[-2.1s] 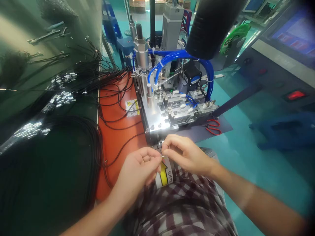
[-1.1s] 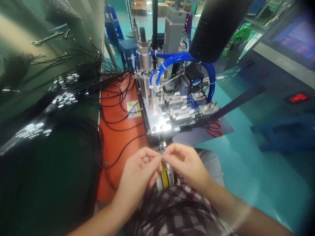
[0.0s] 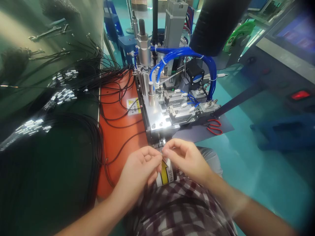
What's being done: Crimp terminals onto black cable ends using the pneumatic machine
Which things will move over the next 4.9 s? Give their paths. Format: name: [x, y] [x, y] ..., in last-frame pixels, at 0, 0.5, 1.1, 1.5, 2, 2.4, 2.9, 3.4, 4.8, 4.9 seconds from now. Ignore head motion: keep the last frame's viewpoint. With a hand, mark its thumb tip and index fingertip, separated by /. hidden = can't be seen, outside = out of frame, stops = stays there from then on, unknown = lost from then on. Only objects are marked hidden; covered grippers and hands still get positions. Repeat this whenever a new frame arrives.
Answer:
black cable with stripped wire end: [162, 154] [164, 155] [165, 155] [162, 145] [164, 142] stops
left hand: [164, 155]/[160, 164] [164, 154]/[161, 162] [166, 157]/[164, 162] [152, 150]/[159, 147] [146, 151]/[160, 142] [147, 152]/[160, 143] stops
right hand: [164, 151]/[166, 156] [167, 149]/[168, 158] [167, 153]/[172, 161] [167, 138]/[173, 146] [167, 138]/[170, 144] [167, 138]/[170, 144] stops

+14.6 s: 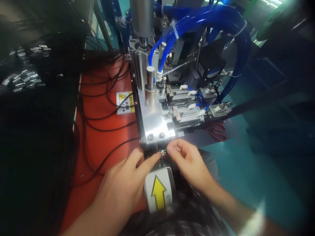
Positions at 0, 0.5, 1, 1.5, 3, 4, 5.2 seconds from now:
right hand: [168, 147]/[168, 153] [172, 153]/[170, 151] [174, 161]/[167, 155] [173, 156]/[169, 154] [172, 149]/[171, 155] [169, 150]/[168, 155] [170, 152]/[170, 156]

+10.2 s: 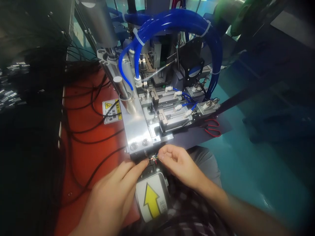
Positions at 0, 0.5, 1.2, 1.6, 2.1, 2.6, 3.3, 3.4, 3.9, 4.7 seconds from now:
right hand: [156, 156]/[160, 161] [157, 155]/[160, 160] [156, 155]/[160, 162] [158, 154]/[159, 160] [159, 155]/[160, 161] [161, 154]/[162, 159] [157, 154]/[158, 160] [156, 154]/[158, 160] [154, 166]/[158, 170] [160, 161]/[160, 167]

